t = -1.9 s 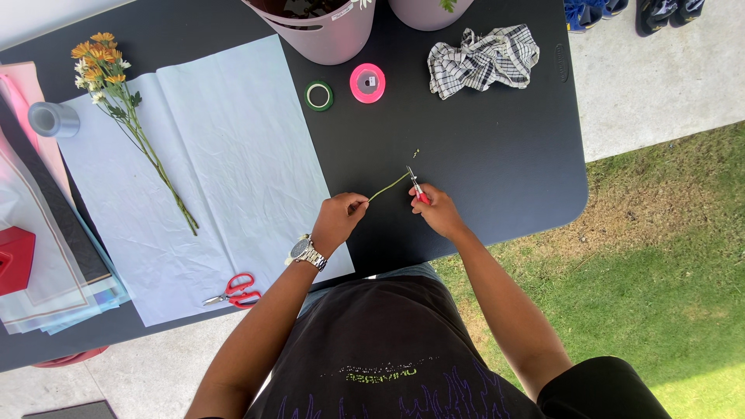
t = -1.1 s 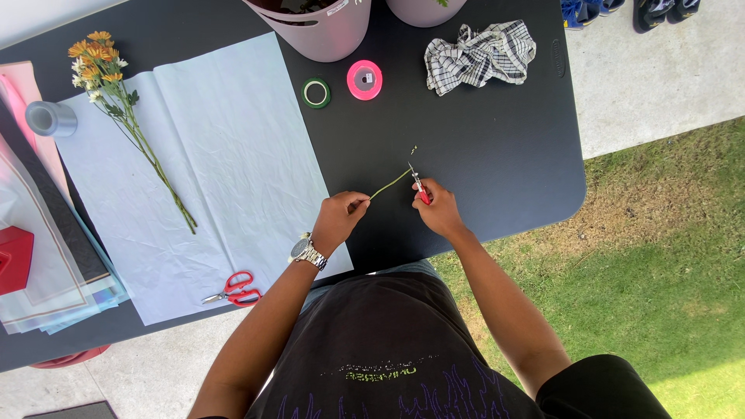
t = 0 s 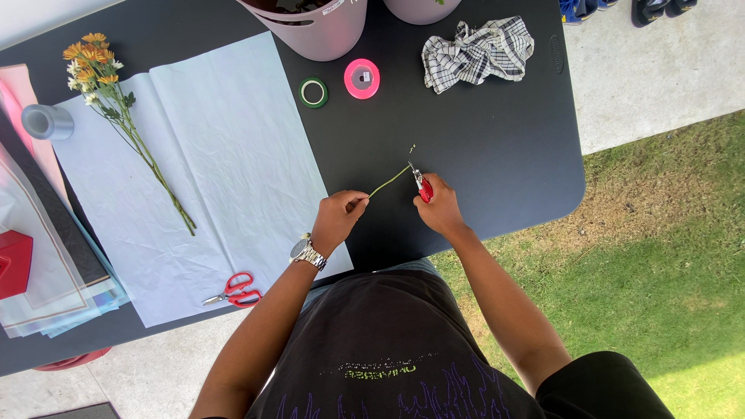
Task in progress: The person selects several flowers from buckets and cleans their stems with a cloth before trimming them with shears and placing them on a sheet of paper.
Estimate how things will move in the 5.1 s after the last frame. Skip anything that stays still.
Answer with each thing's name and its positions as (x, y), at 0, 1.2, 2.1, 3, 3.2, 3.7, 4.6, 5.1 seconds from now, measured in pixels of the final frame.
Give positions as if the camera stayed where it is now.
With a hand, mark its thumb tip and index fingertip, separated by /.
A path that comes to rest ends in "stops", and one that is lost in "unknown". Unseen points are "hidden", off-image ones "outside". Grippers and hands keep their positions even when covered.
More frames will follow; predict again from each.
red-handled pruning shears: (423, 185) (421, 184) (425, 182) (427, 174) (430, 173) (439, 175) (446, 176) (446, 176)
white flower stem: (368, 197) (368, 195) (372, 190) (377, 188) (384, 187) (384, 183) (229, 200) (179, 171)
left hand: (364, 201)/(368, 198) (364, 200)/(368, 196) (368, 194)/(372, 191) (372, 193)/(376, 189) (380, 192)/(384, 189) (385, 188)/(386, 184) (270, 211)/(265, 214) (174, 197)/(172, 187)
right hand: (419, 198)/(420, 181) (418, 199)/(416, 186) (422, 197)/(419, 186) (427, 191)/(432, 181) (433, 191)/(442, 173) (423, 189)/(457, 163) (269, 225)/(264, 222) (213, 209)/(213, 202)

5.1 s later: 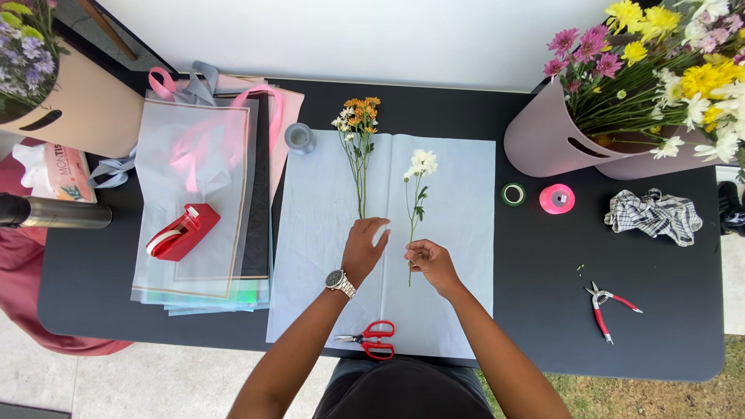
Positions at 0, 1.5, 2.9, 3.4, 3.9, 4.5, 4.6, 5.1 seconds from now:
white flower stem: (414, 213) (361, 185) (360, 178) stops
pink flower stem: (594, 93) (594, 93) (594, 93) (594, 93) (594, 93) (606, 94) (620, 88) (658, 80)
left hand: (388, 231)/(389, 222) (355, 207)/(355, 206) outside (533, 282)/(532, 277) (572, 116)/(511, 104) (610, 76)/(588, 98) (637, 73)/(626, 80) (657, 68)/(642, 35)
right hand: (408, 252)/(406, 247) (365, 207)/(365, 194) outside (538, 349)/(526, 349) (641, 226)/(624, 227) (651, 114)/(639, 99) (633, 111)/(636, 84) (636, 72)/(635, 109)

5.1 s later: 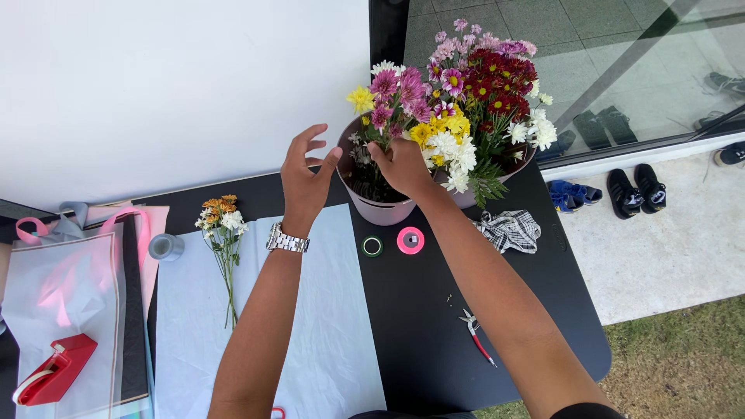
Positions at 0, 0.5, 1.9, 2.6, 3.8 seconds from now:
pink flower stem: (389, 142) (383, 154) (330, 164) (316, 174) (295, 220)
left hand: (339, 147)/(324, 125) (364, 181)/(362, 160) (350, 170)/(356, 163) (336, 179)/(338, 171) (333, 210)/(333, 206)
right hand: (372, 140)/(390, 165) (376, 155)/(380, 176) (402, 167)/(379, 161) (367, 186)/(362, 183) (382, 242)/(380, 220)

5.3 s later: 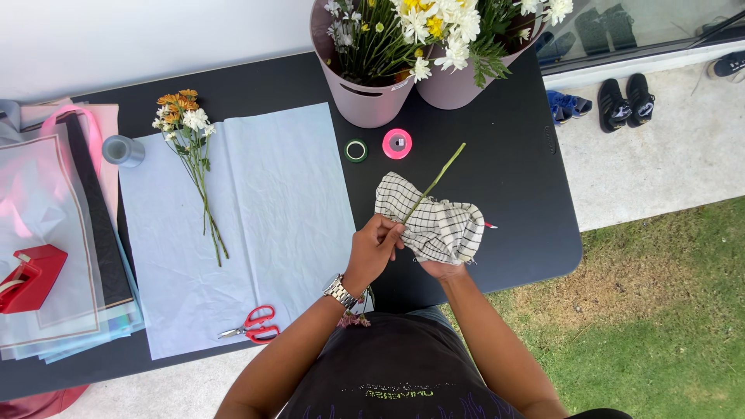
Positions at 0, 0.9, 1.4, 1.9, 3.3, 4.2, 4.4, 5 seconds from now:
red-handled pruning shears: (485, 226) (485, 226) (485, 226) (485, 226) (475, 220) (467, 211) stops
pink flower stem: (393, 233) (370, 252) (368, 258) (373, 252) (380, 257) stops
checkered cloth: (433, 223) (400, 212) (416, 209) (393, 237) (480, 122) stops
left hand: (400, 225)/(400, 230) (380, 248)/(378, 242) (375, 253)/(382, 255) (380, 252)/(383, 257) (386, 254)/(389, 257) stops
right hand: (426, 209)/(423, 204) (403, 207)/(409, 194) (415, 201)/(422, 192) (407, 222)/(417, 215) (456, 257)/(477, 230) (447, 236)/(439, 229) stops

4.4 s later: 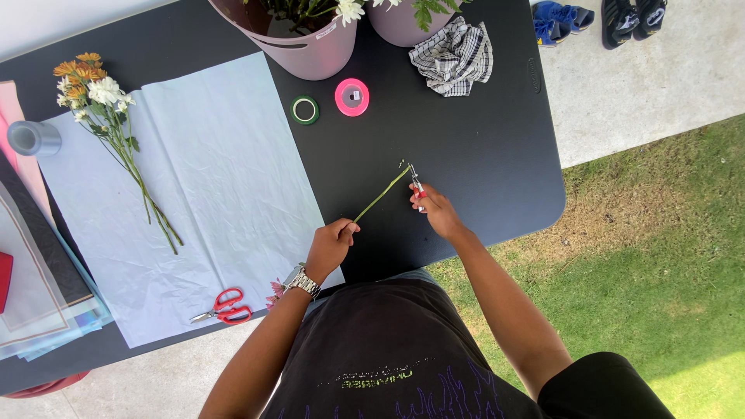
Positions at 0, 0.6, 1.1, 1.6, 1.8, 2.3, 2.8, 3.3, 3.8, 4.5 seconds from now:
red-handled pruning shears: (419, 190) (416, 189) (420, 189) (423, 187) (429, 191) (420, 189) (418, 189) (417, 189) (416, 191) (433, 183)
right hand: (417, 198)/(410, 188) (416, 199)/(410, 186) (417, 199)/(416, 183) (419, 198)/(422, 179) (420, 200)/(424, 184) (416, 201)/(417, 189) (414, 201)/(415, 193) (413, 200)/(414, 197) (415, 201)/(418, 205) (417, 192)/(453, 172)

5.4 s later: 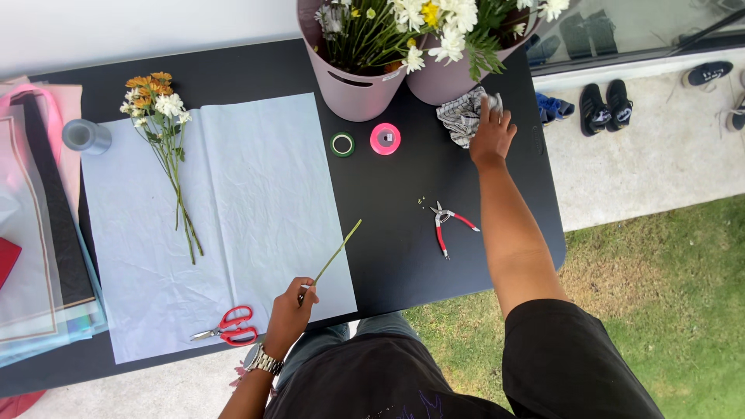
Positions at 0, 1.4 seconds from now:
pink flower stem: (305, 291) (355, 301)
checkered cloth: (467, 116) (470, 155)
left hand: (312, 290)/(314, 287) (363, 296)/(366, 295)
right hand: (471, 136)/(486, 95) (494, 147)/(479, 137)

